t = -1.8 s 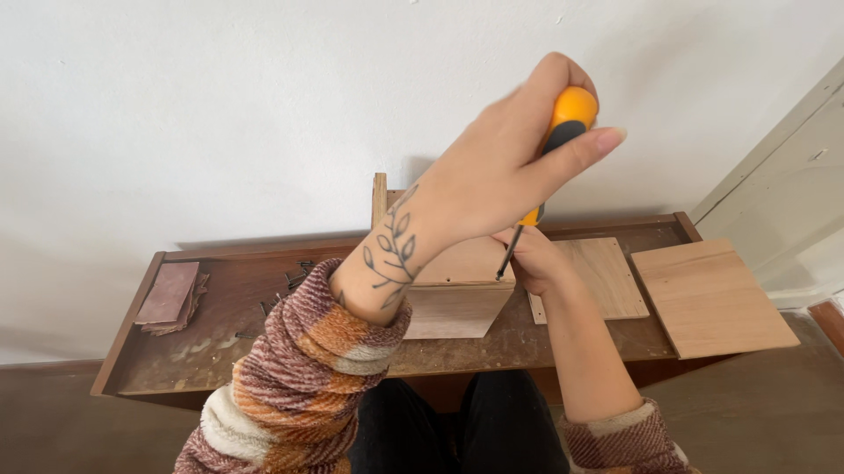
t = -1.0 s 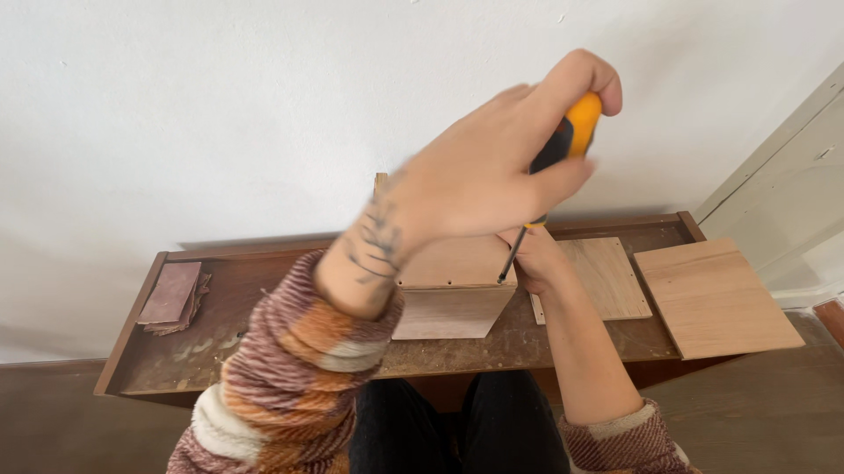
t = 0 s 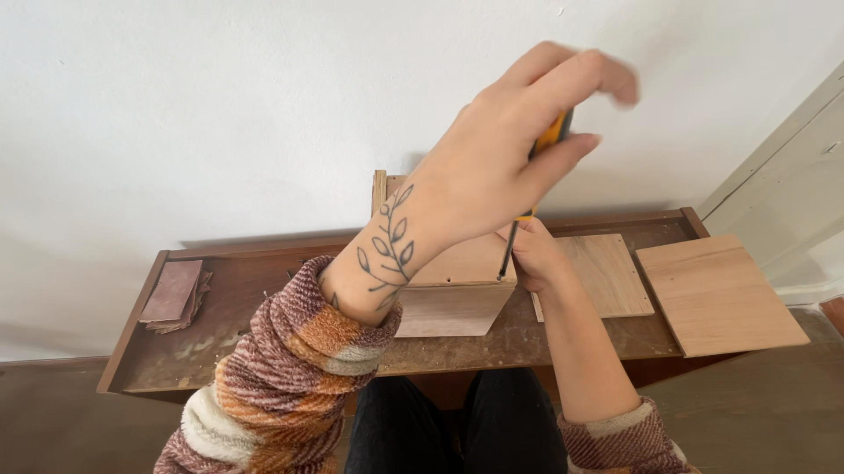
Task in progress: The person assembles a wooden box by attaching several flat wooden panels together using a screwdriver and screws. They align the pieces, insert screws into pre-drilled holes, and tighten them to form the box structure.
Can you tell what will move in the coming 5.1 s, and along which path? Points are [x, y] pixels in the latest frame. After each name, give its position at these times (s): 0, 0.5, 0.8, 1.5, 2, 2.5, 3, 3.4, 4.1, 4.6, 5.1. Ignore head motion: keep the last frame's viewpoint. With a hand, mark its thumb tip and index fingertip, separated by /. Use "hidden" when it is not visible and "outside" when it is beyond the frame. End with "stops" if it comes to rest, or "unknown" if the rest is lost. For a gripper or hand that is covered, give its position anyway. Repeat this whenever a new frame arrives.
yellow and black screwdriver: [543, 161] [539, 160] [542, 162] [561, 157] [552, 159] [532, 134] [520, 275] [514, 264] stops
partly assembled plywood box: [442, 295] [443, 294] [441, 293] [443, 295] [443, 294] [450, 297] [453, 313] [447, 310] stops
square plywood panel with drilled holes: [455, 250] [458, 250] [449, 242] [415, 200] [412, 203] [421, 217] [445, 206] [443, 201] stops
left hand: [573, 145]/[624, 107] [577, 149]/[580, 100] [557, 184]/[574, 105] [537, 188]/[616, 85] [589, 166]/[554, 109] [618, 124]/[557, 132] [508, 252]/[534, 239] [508, 285]/[519, 247] [486, 278]/[509, 261] [490, 275]/[503, 267] [491, 275]/[511, 260]
right hand: [489, 215]/[480, 212] [488, 217]/[482, 222] [488, 227]/[503, 245] [502, 260]/[511, 275] [518, 289]/[522, 302] [524, 297]/[524, 308] [535, 308]/[531, 315] [499, 236]/[493, 244] [495, 222]/[485, 234] [499, 230]/[494, 240] [494, 221]/[487, 230]

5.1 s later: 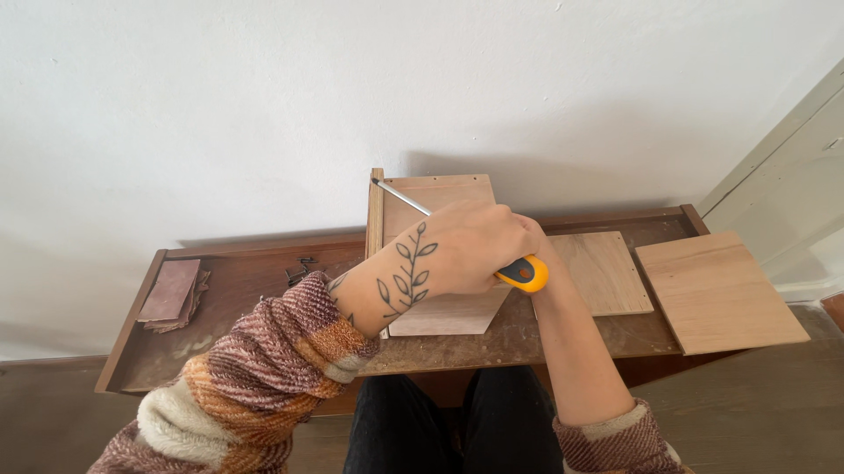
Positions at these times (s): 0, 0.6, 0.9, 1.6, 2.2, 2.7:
yellow and black screwdriver: [510, 267] [516, 263] [505, 264] [506, 265] [325, 195] [252, 296]
partly assembled plywood box: [442, 308] [443, 308] [443, 309] [440, 310] [435, 294] [435, 290]
square plywood panel with drilled holes: [438, 198] [437, 199] [436, 200] [432, 201] [447, 231] [448, 229]
left hand: [488, 273]/[507, 258] [498, 276]/[504, 254] [486, 281]/[507, 262] [496, 280]/[502, 254] [351, 232]/[332, 216] [270, 317]/[255, 318]

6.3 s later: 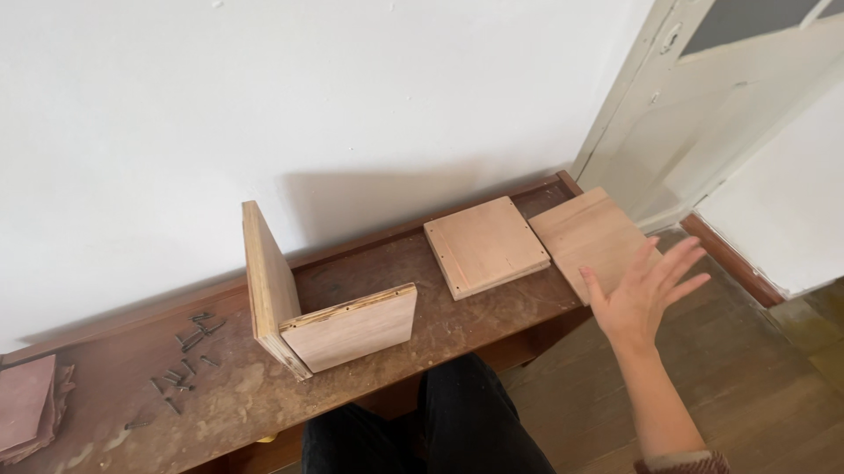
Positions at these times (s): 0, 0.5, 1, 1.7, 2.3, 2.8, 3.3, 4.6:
yellow and black screwdriver: hidden outside [209, 291] [256, 399] [234, 425] [270, 389] [270, 387] [262, 466]
partly assembled plywood box: [316, 316] [316, 316] [342, 328] [337, 345] [325, 333] [338, 321] [341, 319] [334, 320]
right hand: [577, 267]/[647, 230] [515, 292]/[562, 227] [388, 330]/[389, 298] [349, 335]/[357, 312] [363, 356]/[352, 292] [402, 342]/[410, 341] [404, 342]/[410, 335] [449, 308]/[474, 264]

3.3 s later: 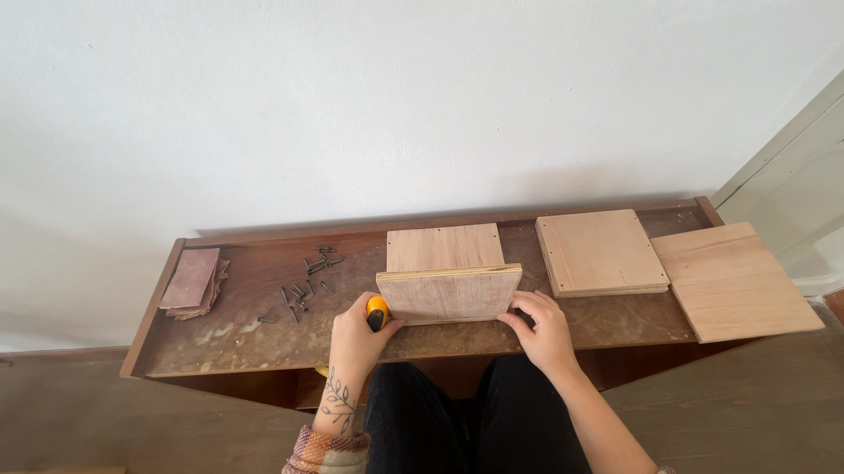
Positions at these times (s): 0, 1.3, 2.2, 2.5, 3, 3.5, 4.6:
yellow and black screwdriver: [376, 316] [361, 376] [350, 362] [362, 322] [362, 344] [361, 347] [361, 324]
left hand: [401, 324]/[385, 307] [392, 356]/[375, 309] [372, 333]/[362, 300] [383, 301]/[373, 266] [385, 323]/[373, 285] [384, 322]/[372, 285] [396, 322]/[379, 289]
right hand: [496, 315]/[503, 310] [556, 292]/[588, 258] [577, 241]/[606, 209] [585, 241]/[526, 229] [587, 261]/[520, 250] [717, 261]/[786, 254] [520, 311]/[516, 285]

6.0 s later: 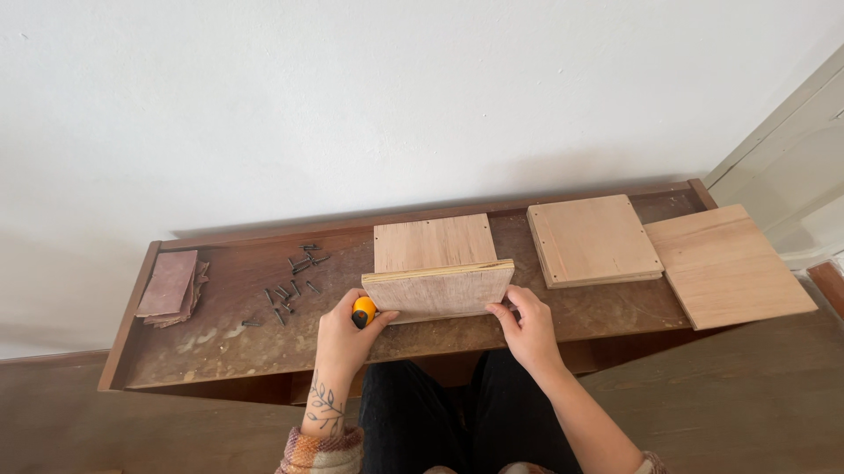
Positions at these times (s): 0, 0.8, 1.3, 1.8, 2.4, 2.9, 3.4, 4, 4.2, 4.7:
yellow and black screwdriver: [361, 315] [362, 317] [362, 323] [367, 328] [369, 329] [367, 333] [248, 303] [372, 338] [380, 327] [338, 269]
partly assembled plywood box: [437, 270] [437, 273] [438, 272] [439, 271] [437, 271] [437, 271] [456, 276] [454, 279] [454, 279] [445, 233]
left hand: [396, 316]/[377, 305] [394, 324]/[381, 305] [390, 328]/[379, 306] [392, 339]/[382, 309] [392, 338]/[381, 311] [389, 343]/[380, 311] [225, 278]/[245, 282] [393, 341]/[385, 310] [403, 330]/[391, 310] [385, 282]/[368, 247]
right hand: [483, 303]/[490, 296] [484, 298]/[487, 297] [489, 311]/[496, 301] [489, 307]/[497, 308] [488, 306]/[496, 308] [488, 308]/[497, 310] [508, 311]/[519, 317] [505, 313]/[504, 300] [504, 313]/[503, 304] [510, 254]/[505, 244]

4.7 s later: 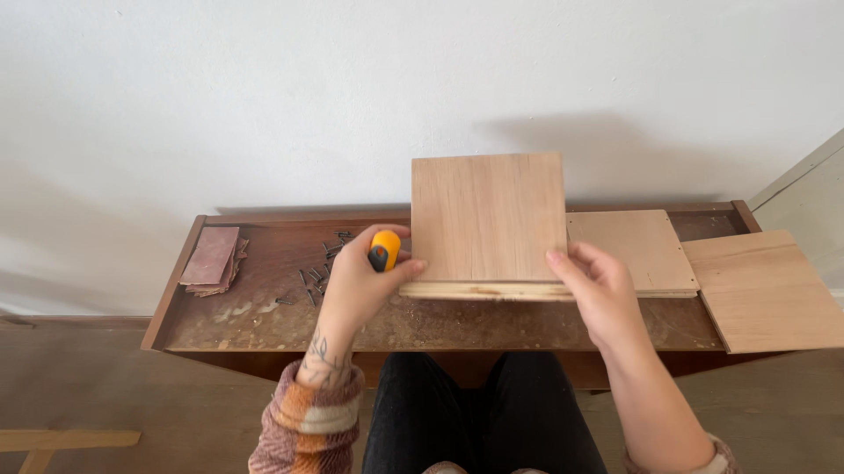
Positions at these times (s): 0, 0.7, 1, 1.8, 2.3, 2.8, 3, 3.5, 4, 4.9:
yellow and black screwdriver: [381, 255] [375, 237] [383, 242] [386, 240] [293, 283] [387, 320] [392, 316] [408, 334] [401, 342] [408, 317]
partly assembled plywood box: [487, 230] [477, 242] [492, 291] [475, 277] stops
black screw: hidden [421, 257] [432, 235] [419, 242] [420, 247] [420, 248] [419, 248] [415, 248] [427, 244] [430, 243]
left hand: [425, 272]/[411, 238] [418, 236]/[407, 219] [426, 262]/[417, 231] [424, 266]/[413, 231] [285, 284]/[302, 283] [392, 375]/[399, 355] [396, 373]/[402, 353] [438, 407]/[411, 362] [412, 378]/[396, 382] [441, 333]/[395, 335]
right hand: [549, 256]/[544, 247] [532, 256]/[542, 221] [546, 236]/[546, 222] [520, 242]/[524, 223] [540, 267]/[549, 241] [540, 281]/[534, 268] [540, 283]/[530, 273] [542, 289]/[533, 274] stops

